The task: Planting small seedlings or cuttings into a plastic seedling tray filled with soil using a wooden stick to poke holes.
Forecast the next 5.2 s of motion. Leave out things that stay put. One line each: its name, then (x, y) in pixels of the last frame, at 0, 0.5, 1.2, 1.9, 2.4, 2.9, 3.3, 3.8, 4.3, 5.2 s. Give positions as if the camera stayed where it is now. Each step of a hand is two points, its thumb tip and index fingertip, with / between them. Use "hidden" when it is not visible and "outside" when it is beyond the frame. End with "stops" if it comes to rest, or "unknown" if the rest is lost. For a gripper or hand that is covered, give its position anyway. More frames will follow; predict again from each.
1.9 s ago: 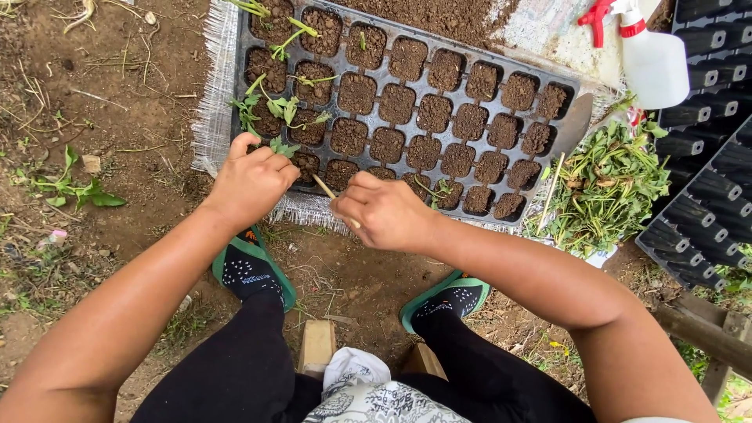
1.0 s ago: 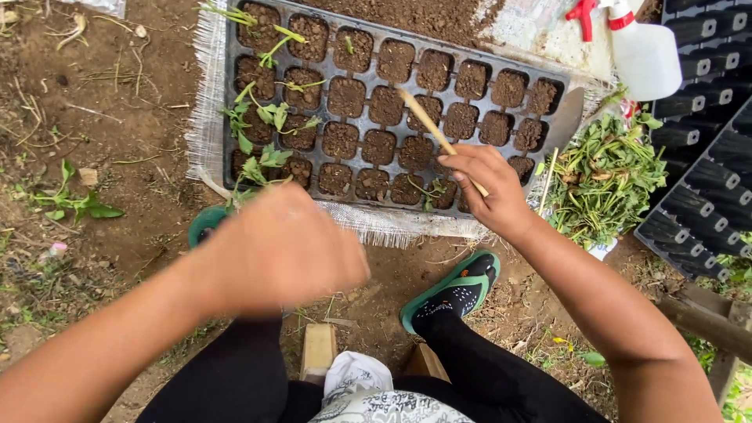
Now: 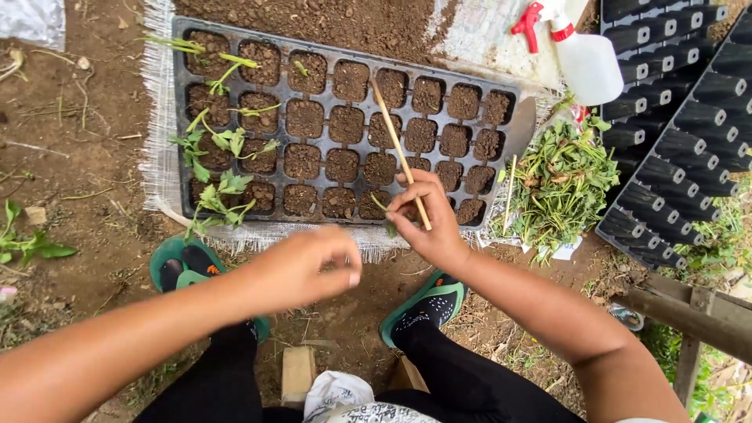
wooden stick: (401, 155) (353, 148) (349, 143) (348, 140) (349, 142) (347, 143) (339, 138) (358, 128) (354, 139) (646, 173)
thin leafy cutting: (384, 214) (347, 198) hidden hidden hidden hidden hidden hidden hidden (293, 118)
left hand: (348, 288)/(350, 278) (335, 219)/(338, 207) (282, 113)/(290, 110) (299, 122)/(304, 116) (296, 122)/(305, 118) (299, 123)/(304, 119) (291, 119)/(299, 116) (288, 113)/(298, 115) (287, 115)/(297, 118) outside
right hand: (392, 210)/(403, 199) (358, 207)/(360, 183) (358, 153)/(346, 143) (355, 147)/(345, 144) (355, 148)/(346, 147) (350, 148)/(344, 148) (341, 148)/(335, 142) (358, 134)/(350, 131) (360, 146)/(353, 147) (602, 204)/(618, 185)

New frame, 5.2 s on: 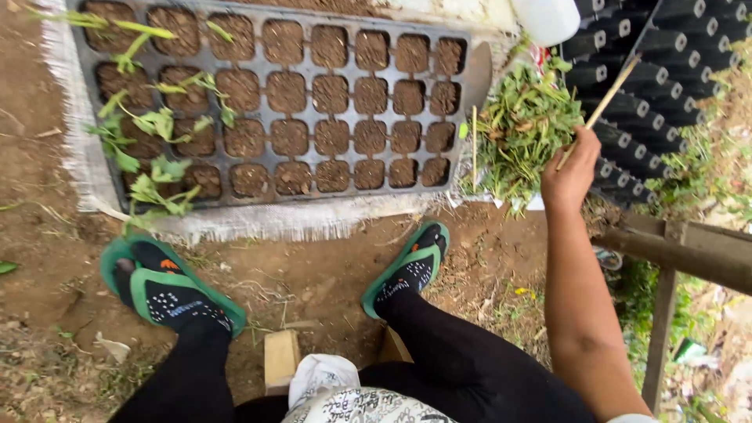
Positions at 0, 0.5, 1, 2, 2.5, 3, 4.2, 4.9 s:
wooden stick: (602, 107) (578, 98) (599, 116) (565, 33) (705, 68) (721, 111) (287, 167) (285, 165)
small green stem cutting: hidden hidden hidden hidden (578, 94) (585, 139) (229, 141) (231, 134)
right hand: (563, 146)/(576, 124) (553, 142)/(557, 119) (565, 158)/(577, 135) (529, 77)/(544, 51) (619, 98)/(672, 83) (613, 141)/(685, 136) (287, 179)/(280, 172) (282, 177)/(278, 168)

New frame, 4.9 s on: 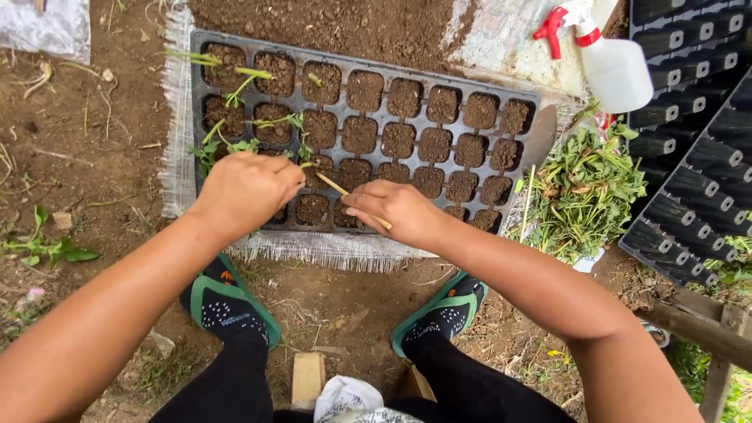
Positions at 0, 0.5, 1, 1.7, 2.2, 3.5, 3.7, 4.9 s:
wooden stick: (354, 201) (360, 196) (364, 198) (350, 193) (395, 184) (359, 196) (365, 196) (649, 170)
left hand: (298, 181)/(293, 179) (299, 181)/(290, 185) (302, 181)/(292, 186) (302, 178)/(297, 181) (298, 176)/(294, 177) (296, 174)/(291, 177) (296, 173)/(289, 176) (291, 204)/(292, 177)
right hand: (350, 212)/(346, 203) (355, 206)/(352, 200) (359, 205)/(353, 199) (345, 201)/(342, 196) (397, 196)/(390, 191) (357, 205)/(355, 202) (363, 203)/(360, 201) (622, 190)/(629, 168)

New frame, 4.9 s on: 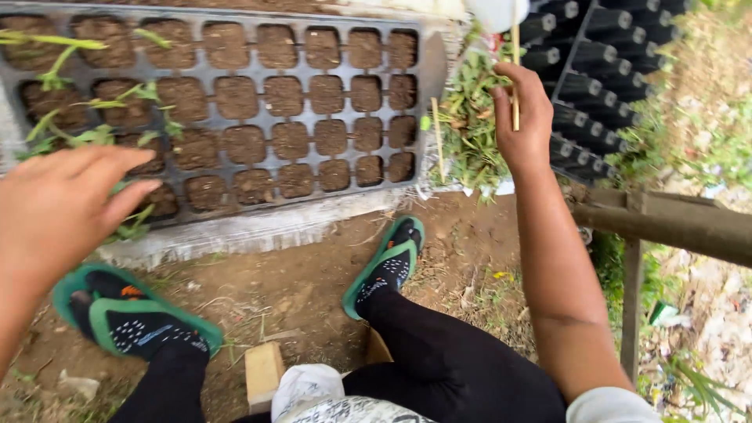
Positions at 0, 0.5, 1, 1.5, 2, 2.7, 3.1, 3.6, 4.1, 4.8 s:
wooden stick: (516, 65) (462, 93) (506, 83) (261, 206) (250, 225) (239, 218) (238, 215) (236, 207) (246, 217) (242, 222)
thick green stem cutting with roots: hidden hidden hidden (264, 237) (163, 208) hidden hidden hidden hidden hidden
left hand: (156, 186)/(145, 155) (195, 243)/(195, 218) (211, 246)/(217, 237) (285, 239)/(283, 209) (147, 219)/(150, 214) (187, 205)/(187, 203) (186, 205)/(184, 201) (194, 211)/(189, 206) (197, 204)/(192, 205) (191, 197)/(187, 193)
right hand: (497, 91)/(499, 67) (455, 133)/(449, 106) (480, 107)/(492, 90) (282, 262)/(260, 242) (259, 238)/(249, 230) (244, 230)/(240, 224) (247, 228)/(242, 223) (239, 218)/(237, 213) (253, 228)/(248, 223) (250, 234)/(245, 229)

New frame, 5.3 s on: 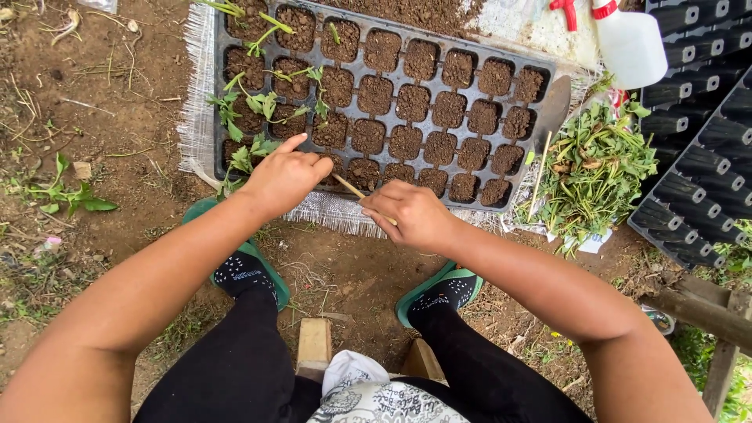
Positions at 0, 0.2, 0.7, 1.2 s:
wooden stick: (363, 199) (368, 194) (373, 175) (367, 181)
right hand: (366, 211)/(365, 206) (369, 207)/(369, 201) (376, 182)/(368, 181) (368, 187)/(362, 186)

